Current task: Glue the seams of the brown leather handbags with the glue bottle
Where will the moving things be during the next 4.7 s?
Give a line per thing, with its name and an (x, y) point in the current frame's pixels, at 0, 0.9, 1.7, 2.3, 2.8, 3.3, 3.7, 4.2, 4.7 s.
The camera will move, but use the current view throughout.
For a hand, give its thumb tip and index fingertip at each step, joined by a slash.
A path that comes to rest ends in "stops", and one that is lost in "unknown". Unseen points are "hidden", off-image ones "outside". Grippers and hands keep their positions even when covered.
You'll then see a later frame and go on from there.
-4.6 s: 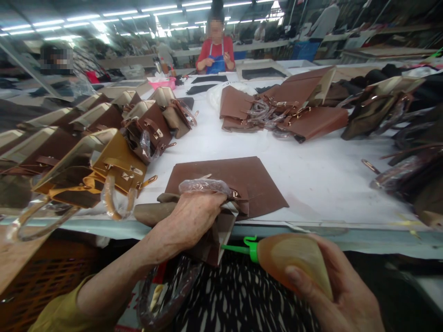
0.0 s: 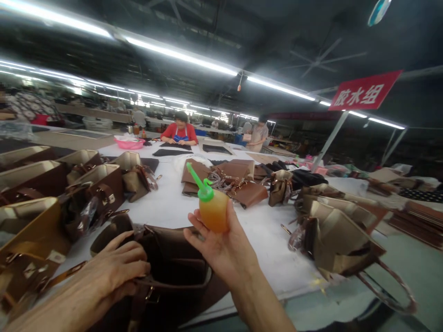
glue bottle with green nozzle: (214, 210) (210, 218) (207, 215) (246, 217) (268, 259) (275, 265) (262, 261) (257, 263) (260, 267)
brown leather handbag: (161, 272) (155, 284) (166, 268) (176, 255) (141, 312) (147, 314) (144, 314) (141, 318) (141, 317)
left hand: (138, 279)/(153, 276) (168, 238)/(151, 232) unknown
right hand: (231, 200)/(209, 204) (221, 203)/(206, 205) (219, 202)/(208, 204) (255, 207)/(235, 209) (270, 249)/(261, 243) (274, 265)/(283, 246) (259, 267)/(273, 244) (256, 272)/(268, 246) (259, 276)/(270, 250)

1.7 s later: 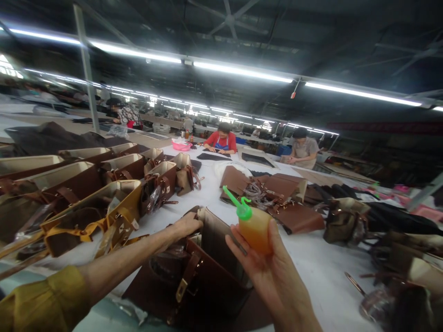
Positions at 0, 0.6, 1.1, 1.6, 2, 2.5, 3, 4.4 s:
glue bottle with green nozzle: (255, 229) (302, 245) (333, 310) (347, 324) (324, 308) (316, 308) (321, 315) (310, 306)
brown leather handbag: (208, 267) (219, 258) (188, 298) (192, 302) (190, 301) (186, 303) (186, 302) (191, 305)
right hand: (271, 219)/(255, 217) (317, 237)/(287, 231) (339, 298)/(320, 284) (347, 323)/(360, 303) (321, 314)/(340, 293) (314, 318)/(333, 293) (319, 326)/(338, 299) (312, 307)/(318, 292)

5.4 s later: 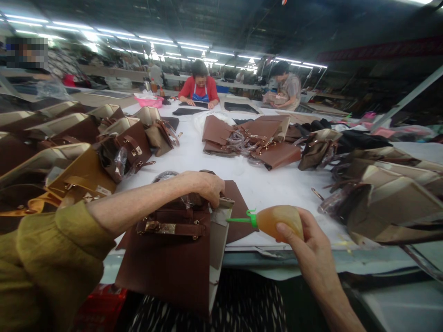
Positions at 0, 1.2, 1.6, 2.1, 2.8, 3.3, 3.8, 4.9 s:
glue bottle with green nozzle: (278, 222) (268, 261) (269, 268) (277, 237) (266, 232) (264, 230) (262, 236) (259, 241)
brown leather handbag: (176, 244) (180, 244) (178, 248) (192, 199) (193, 212) (189, 215) (187, 218) (182, 236)
left hand: (213, 205)/(213, 205) (212, 206)/(213, 207) (212, 206)/(213, 205) (216, 182)/(216, 176) (211, 209)/(218, 206) (200, 215)/(212, 208) (206, 215)/(212, 210) (196, 231)/(204, 230)
right hand: (280, 223)/(284, 212) (266, 263)/(272, 246) (269, 264)/(268, 252) (282, 232)/(275, 226) (269, 228)/(271, 224) (266, 227)/(270, 221) (263, 233)/(265, 226) (261, 238)/(263, 231)

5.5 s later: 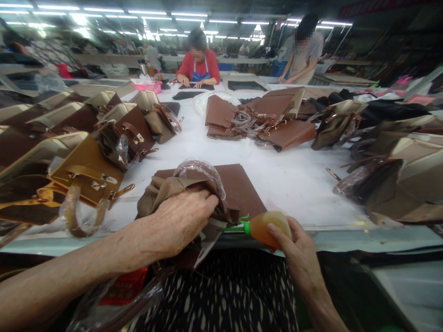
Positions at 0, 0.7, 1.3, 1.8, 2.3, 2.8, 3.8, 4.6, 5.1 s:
glue bottle with green nozzle: (269, 229) (272, 227) (268, 232) (269, 242) (266, 252) (268, 257) (264, 258) (264, 256) (277, 272)
right hand: (271, 222)/(271, 219) (273, 222)/(276, 217) (270, 226)/(268, 221) (270, 235)/(268, 227) (269, 245)/(265, 233) (272, 252)/(264, 240) (268, 248)/(257, 245) (267, 247)/(256, 243) (278, 265)/(278, 248)

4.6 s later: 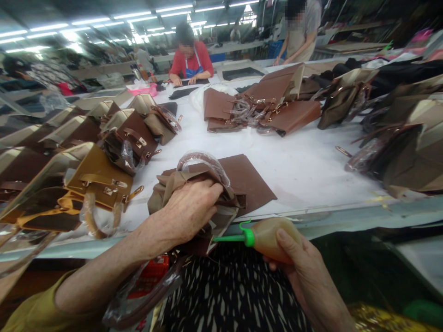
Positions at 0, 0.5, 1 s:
glue bottle with green nozzle: (275, 240) (288, 253) (286, 226)
right hand: (277, 230)/(266, 229) (288, 246)/(288, 230) (284, 220)/(289, 211)

